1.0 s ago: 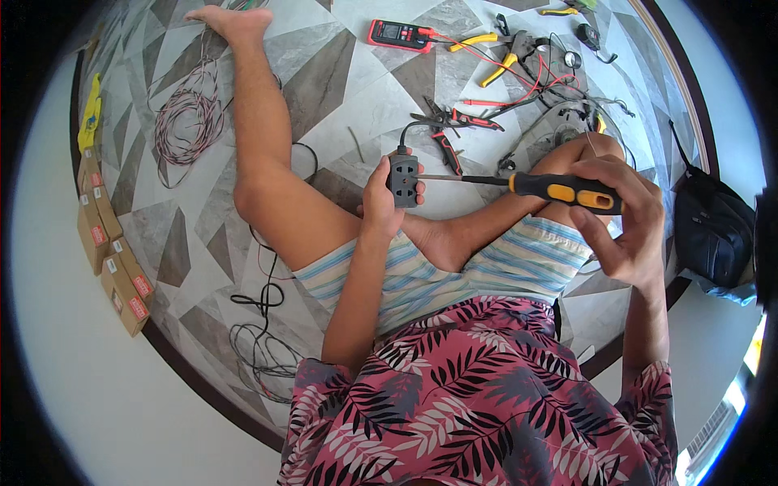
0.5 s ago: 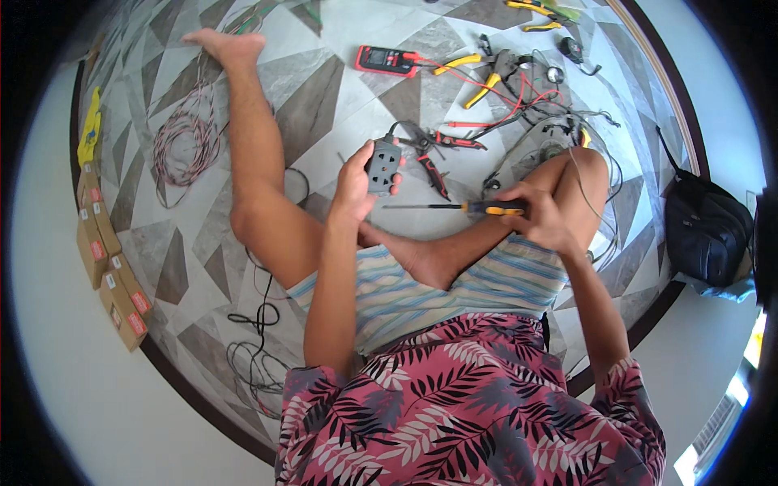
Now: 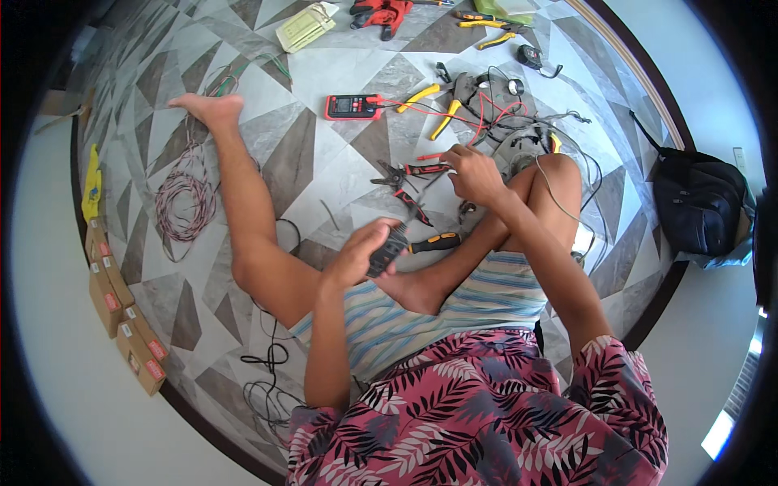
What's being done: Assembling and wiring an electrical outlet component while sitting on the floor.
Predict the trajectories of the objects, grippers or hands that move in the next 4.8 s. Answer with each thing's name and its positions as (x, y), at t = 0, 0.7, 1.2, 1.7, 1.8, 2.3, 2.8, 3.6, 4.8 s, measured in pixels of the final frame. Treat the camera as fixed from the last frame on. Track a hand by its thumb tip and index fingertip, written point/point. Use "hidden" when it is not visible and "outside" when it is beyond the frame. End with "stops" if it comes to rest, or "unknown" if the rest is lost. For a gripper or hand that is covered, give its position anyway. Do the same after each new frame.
black corded outlet base with brass contacts: (387, 253) (395, 245) (403, 228) (398, 233) (401, 237) (417, 258) (430, 265) (431, 274) (404, 268)
dark gray outlet faceplate: (388, 253) (395, 244) (410, 221) (452, 195) (453, 195) (448, 194) (445, 194) (443, 194) (436, 197)
red and black wire stripper: (407, 183) (379, 182) stops
left hand: (382, 225)/(401, 227) (375, 222)/(400, 214) (383, 216)/(396, 201) (371, 219)/(394, 202) (373, 221)/(397, 202) (385, 236)/(422, 213) (390, 240)/(434, 217) (393, 250)/(436, 228) (381, 256)/(414, 246)
right hand: (454, 175)/(446, 165) (431, 225)/(429, 210) (409, 240)/(422, 212) (449, 208)/(462, 196) (450, 208)/(465, 194) (446, 209)/(460, 188) (442, 209)/(458, 185) (439, 209)/(457, 186) (430, 256)/(419, 232)

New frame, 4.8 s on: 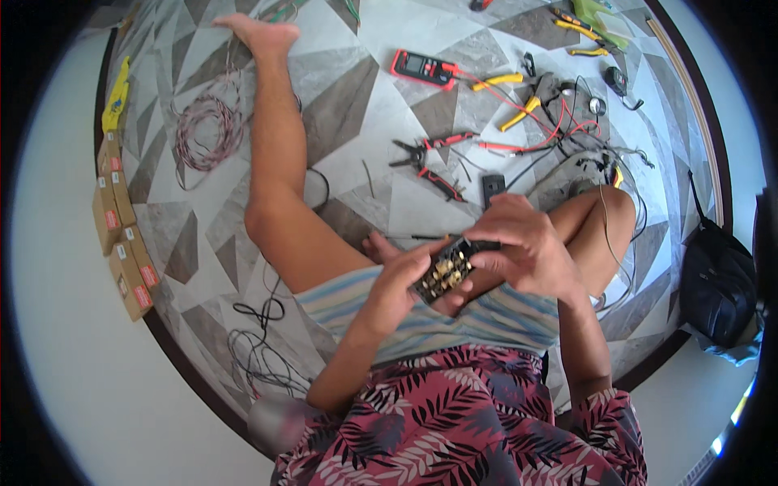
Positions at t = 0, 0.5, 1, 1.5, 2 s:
black corded outlet base with brass contacts: (445, 270) (443, 273) (447, 282) (442, 283) (440, 297)
left hand: (425, 251)/(459, 244) (432, 259)/(454, 246) (425, 267)/(458, 252) (427, 267)/(451, 254) (421, 292)/(453, 266)
right hand: (478, 266)/(474, 236) (476, 267)/(472, 239) (481, 279)/(479, 246) (494, 270)/(483, 250) (498, 292)/(490, 273)

